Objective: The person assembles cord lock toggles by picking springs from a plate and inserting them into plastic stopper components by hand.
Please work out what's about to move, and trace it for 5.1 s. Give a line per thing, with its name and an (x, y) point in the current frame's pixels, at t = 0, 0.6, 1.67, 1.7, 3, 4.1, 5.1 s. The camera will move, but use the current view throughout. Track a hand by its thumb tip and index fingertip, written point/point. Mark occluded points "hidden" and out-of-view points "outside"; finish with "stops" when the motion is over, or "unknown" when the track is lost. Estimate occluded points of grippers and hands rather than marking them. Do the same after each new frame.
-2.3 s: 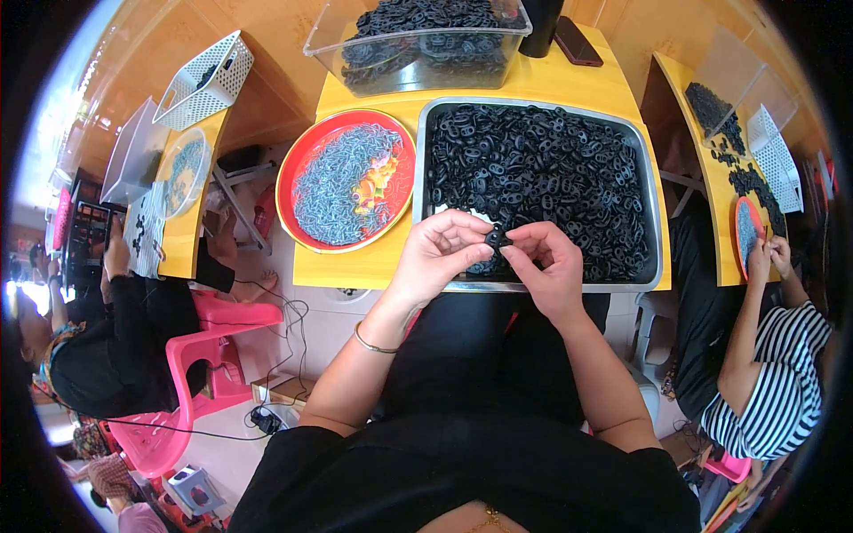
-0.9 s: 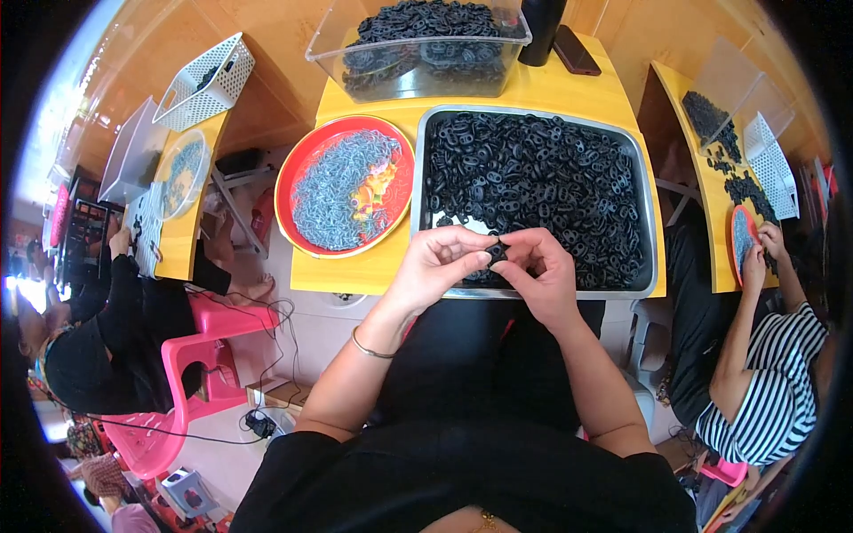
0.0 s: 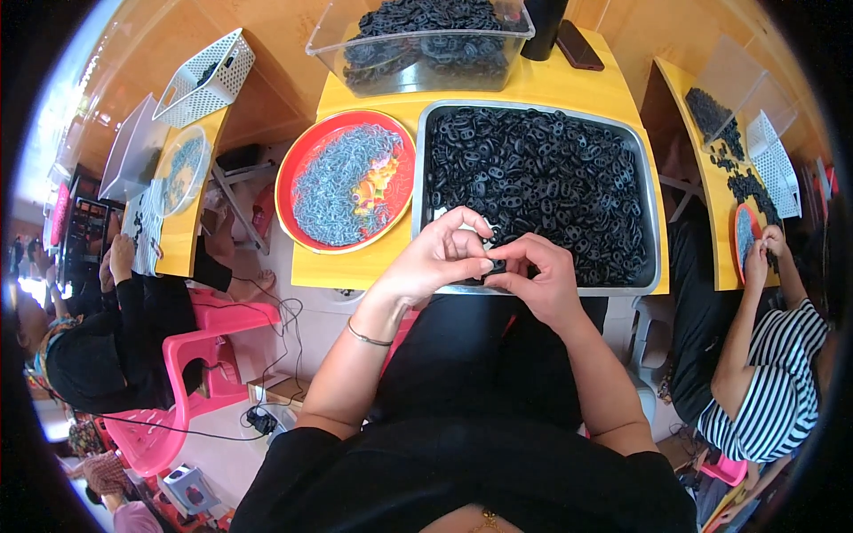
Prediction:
left hand: (493, 263)/(491, 232) (492, 261)/(493, 224) (492, 258)/(494, 228) (493, 258)/(495, 228) (404, 191)/(400, 190) (398, 181)/(399, 179) (459, 209)/(459, 198)
right hand: (493, 279)/(497, 253) (492, 277)/(494, 251) (495, 272)/(496, 248) (495, 271)/(496, 247) (505, 250)/(503, 231) (509, 244)/(506, 233) (488, 224)/(489, 218)

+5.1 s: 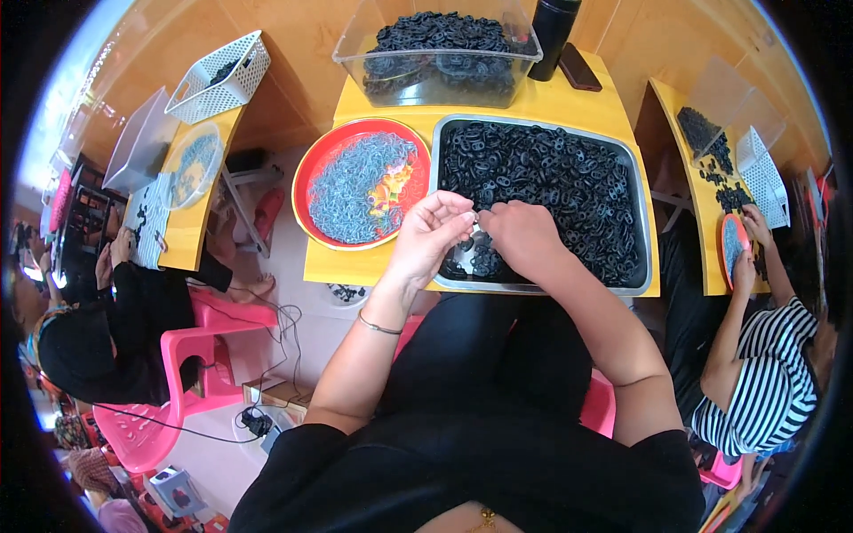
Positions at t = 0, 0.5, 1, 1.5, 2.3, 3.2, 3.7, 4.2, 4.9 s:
small metal spring: (475, 213) (466, 207) (481, 218) (467, 206) (452, 197) (449, 192) (457, 198) (456, 195) (495, 229)
left hand: (472, 212)/(472, 202) (459, 202)/(465, 193) (476, 215)/(478, 206) (460, 204)/(466, 193) (446, 197)/(447, 185) (447, 196)/(444, 182) (450, 199)/(447, 185) (450, 198)/(444, 181) (494, 228)/(491, 215)
right hand: (495, 228)/(495, 224) (481, 239)/(480, 235) (503, 249)/(500, 231) (474, 250)/(475, 242) (474, 240)/(472, 238) (486, 238)/(486, 237) (474, 238)/(476, 237) (481, 242)/(478, 237) (512, 241)/(515, 231)

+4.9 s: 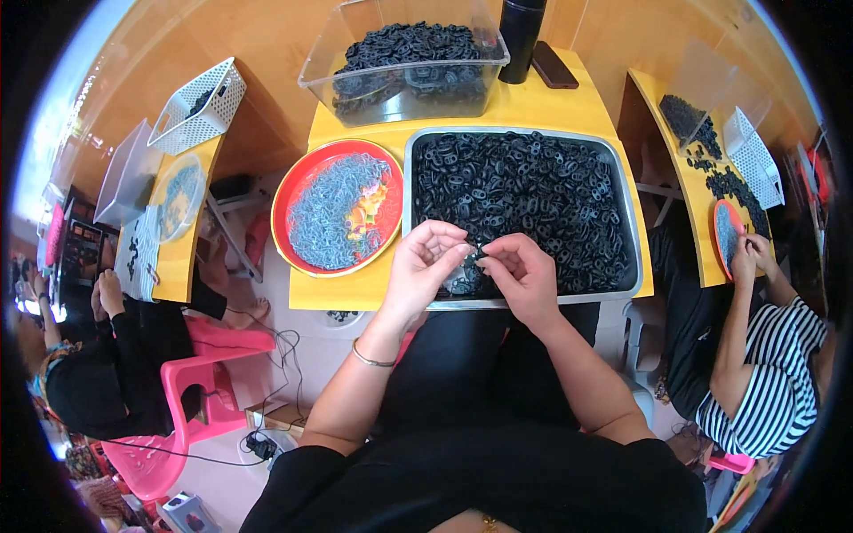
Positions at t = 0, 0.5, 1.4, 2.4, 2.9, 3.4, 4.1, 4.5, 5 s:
left hand: (470, 245)/(466, 232) (473, 249)/(469, 234) (472, 251)/(474, 248) (465, 271)/(470, 257) (465, 263)/(467, 251) (463, 253)/(465, 238) (469, 250)/(472, 227) (472, 253)/(477, 233) (471, 251)/(473, 235)

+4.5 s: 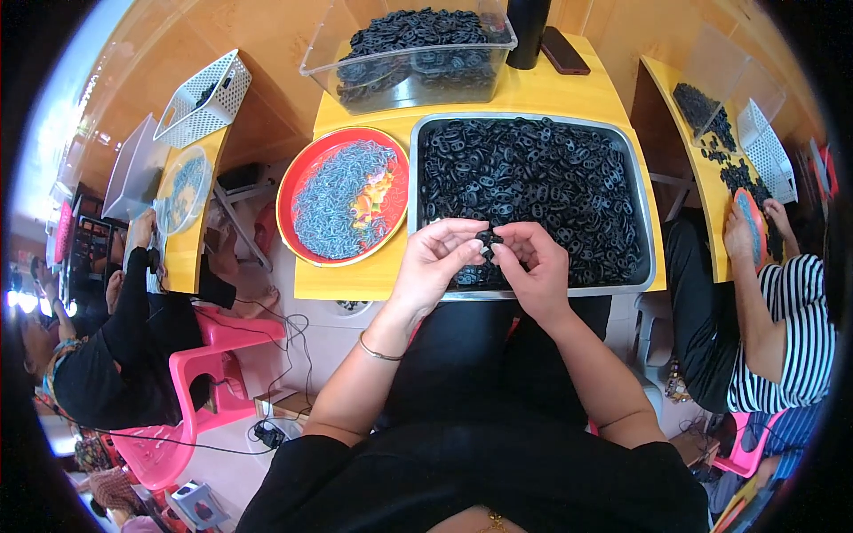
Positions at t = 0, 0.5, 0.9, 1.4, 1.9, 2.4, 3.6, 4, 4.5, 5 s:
black plastic toggle housing: (484, 239) (485, 237) (489, 240) (486, 245) (486, 244) (489, 248) stops
right hand: (503, 244)/(502, 228) (499, 245)/(501, 230) (499, 248)/(502, 230) (492, 256)/(495, 229) (496, 252)/(504, 241) (497, 253)/(505, 248) (484, 268)/(485, 243) stops

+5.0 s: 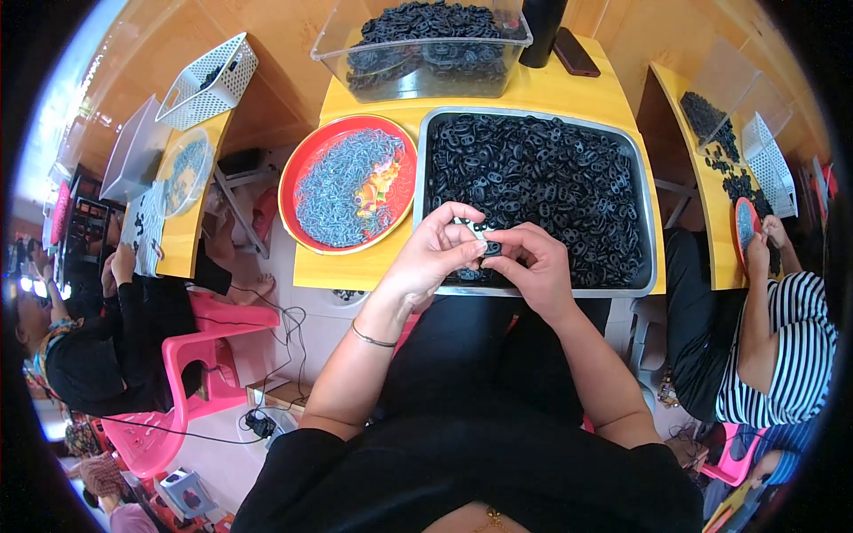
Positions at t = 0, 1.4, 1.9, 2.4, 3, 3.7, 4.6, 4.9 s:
black plastic toggle housing: (492, 248) (489, 249) (476, 226) hidden hidden hidden hidden hidden
small metal spring: hidden hidden hidden hidden hidden (465, 206) (489, 232) (490, 233)
left hand: (485, 239)/(485, 214) (483, 237)/(484, 214) (470, 216)/(470, 199) (389, 28)/(388, 23) (370, 200)/(368, 198) (461, 200)/(457, 192) (487, 234)/(486, 205) (489, 235)/(487, 205)
right hand: (491, 260)/(492, 233) (493, 259)/(490, 230) (501, 247)/(501, 217) (500, 243)/(498, 225) (501, 243)/(497, 233) (490, 243)/(488, 235) (510, 238)/(508, 224) (505, 238)/(504, 225)

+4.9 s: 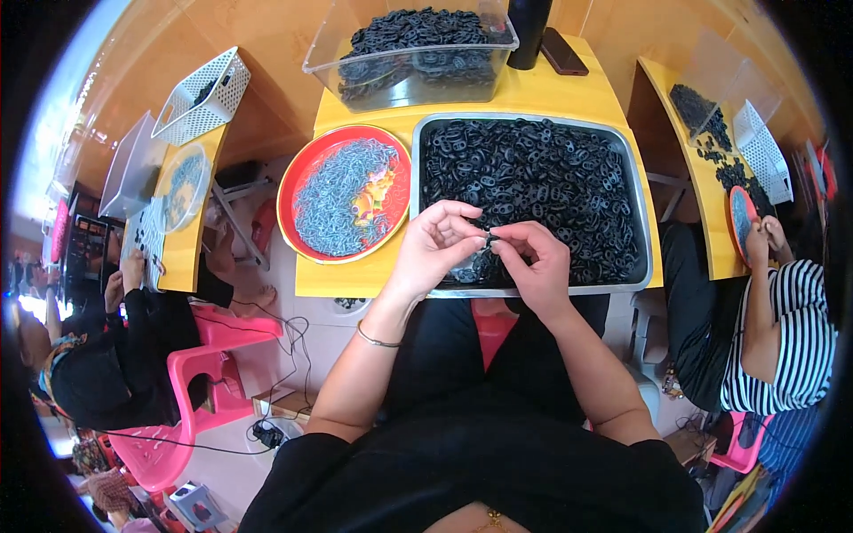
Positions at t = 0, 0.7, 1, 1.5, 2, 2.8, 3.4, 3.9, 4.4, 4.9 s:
black plastic toggle housing: hidden hidden hidden hidden hidden hidden (478, 248) (478, 233) (486, 231) (488, 234)
left hand: (485, 238)/(482, 209) (485, 239)/(484, 211) (487, 241)/(489, 234) (485, 241)/(489, 231) (488, 242)/(490, 239) (482, 252)/(485, 240) (477, 252)/(480, 238) (482, 234)/(487, 218) (483, 235)/(487, 208) (481, 235)/(487, 220)

